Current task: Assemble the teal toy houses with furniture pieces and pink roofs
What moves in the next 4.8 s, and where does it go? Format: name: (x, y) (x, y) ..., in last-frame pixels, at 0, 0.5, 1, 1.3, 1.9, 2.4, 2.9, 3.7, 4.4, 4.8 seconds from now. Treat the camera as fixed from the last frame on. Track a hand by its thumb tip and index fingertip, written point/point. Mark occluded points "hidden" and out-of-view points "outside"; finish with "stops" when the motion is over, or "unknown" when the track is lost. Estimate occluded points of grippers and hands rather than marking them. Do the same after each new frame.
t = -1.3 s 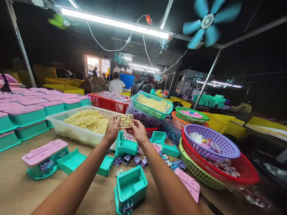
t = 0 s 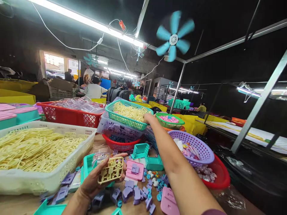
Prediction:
yellow plastic furniture frames: (111, 170) (133, 126) (137, 147) (132, 171) outside outside (156, 183) (157, 180) (160, 185) (166, 189)
small clear accessory packet: hidden hidden hidden hidden hidden hidden hidden (142, 163) (140, 163) (157, 180)
left hand: (112, 158)/(125, 155) (131, 113)/(141, 121) (127, 127)/(147, 141) (122, 143)/(142, 159) (132, 171)/(130, 170) (139, 168)/(140, 167) (141, 163)/(142, 159) (148, 153)/(140, 158) (148, 157)/(140, 158) (157, 175)/(154, 170)

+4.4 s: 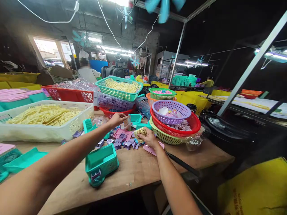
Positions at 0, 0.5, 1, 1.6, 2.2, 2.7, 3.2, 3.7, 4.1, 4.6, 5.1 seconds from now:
teal toy house body: (102, 162) (102, 162) (102, 162) (102, 162) (116, 165) (116, 164) (116, 164) (116, 164) (116, 164) (116, 164) (115, 174)
yellow plastic furniture frames: (141, 134) (143, 135) (145, 134) (133, 155) (134, 154) (123, 129) (123, 132) (123, 133) (123, 133) (113, 141) (112, 153)
small clear accessory packet: (126, 122) (134, 128) hidden hidden hidden hidden hidden hidden hidden hidden hidden
left hand: (132, 117)/(127, 120) (132, 124)/(134, 124) (129, 126)/(128, 129) (113, 141)/(115, 142) (122, 149)/(122, 150) (103, 117)/(101, 119) (106, 116)/(104, 118) unknown
right hand: (137, 134)/(139, 133) (141, 132)/(140, 130) (143, 132)/(141, 130) (135, 156)/(128, 149) (136, 157)/(132, 158) (121, 130)/(119, 129) (122, 134)/(120, 133) (123, 134)/(121, 134) (123, 135)/(120, 134) (115, 145)/(112, 145) (116, 156)/(114, 154)

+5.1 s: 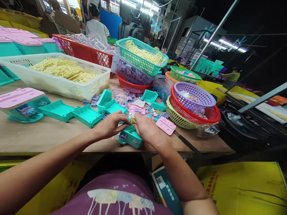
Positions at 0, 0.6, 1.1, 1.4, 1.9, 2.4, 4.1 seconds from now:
teal toy house body: (130, 137) (132, 131) (133, 127) (138, 126) (134, 132) (137, 135) outside
pink roof lid: (166, 125) (166, 125) (166, 125) (164, 123) (138, 120) (138, 123) outside
teal wall panel: (87, 115) (87, 115) (87, 115) (87, 115) (87, 115) (87, 115) (101, 112)
left hand: (130, 125)/(130, 126) (134, 135)/(134, 114) (133, 132)/(132, 112) (136, 130)/(134, 111) (128, 112)/(136, 111) (132, 117)/(136, 112) (45, 104)/(40, 88)
right hand: (136, 124)/(135, 122) (133, 129)/(131, 116) (140, 125)/(138, 113) (164, 130)/(168, 118) (137, 130)/(135, 114) (140, 129)/(137, 116) (107, 122)/(108, 119)

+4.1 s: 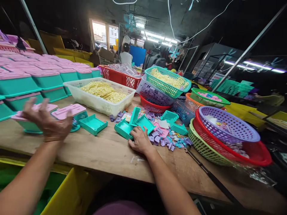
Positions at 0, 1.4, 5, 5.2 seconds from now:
small teal house piece: (170, 117) (177, 120) hidden hidden
left hand: (90, 121)/(90, 107) (173, 113)/(171, 111) unknown
right hand: (129, 140)/(130, 136) (172, 129)/(172, 127) outside outside

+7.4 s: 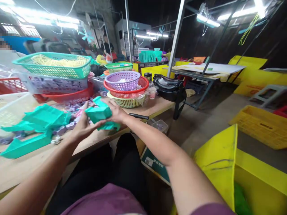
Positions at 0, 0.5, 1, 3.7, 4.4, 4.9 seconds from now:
bunch of teal house parts: (101, 113) hidden hidden (31, 126) (42, 123) (52, 124)
yellow cardboard box: (220, 170) (220, 170) outside hidden hidden hidden
right hand: (101, 121)/(101, 100) (219, 152)/(217, 147) unknown

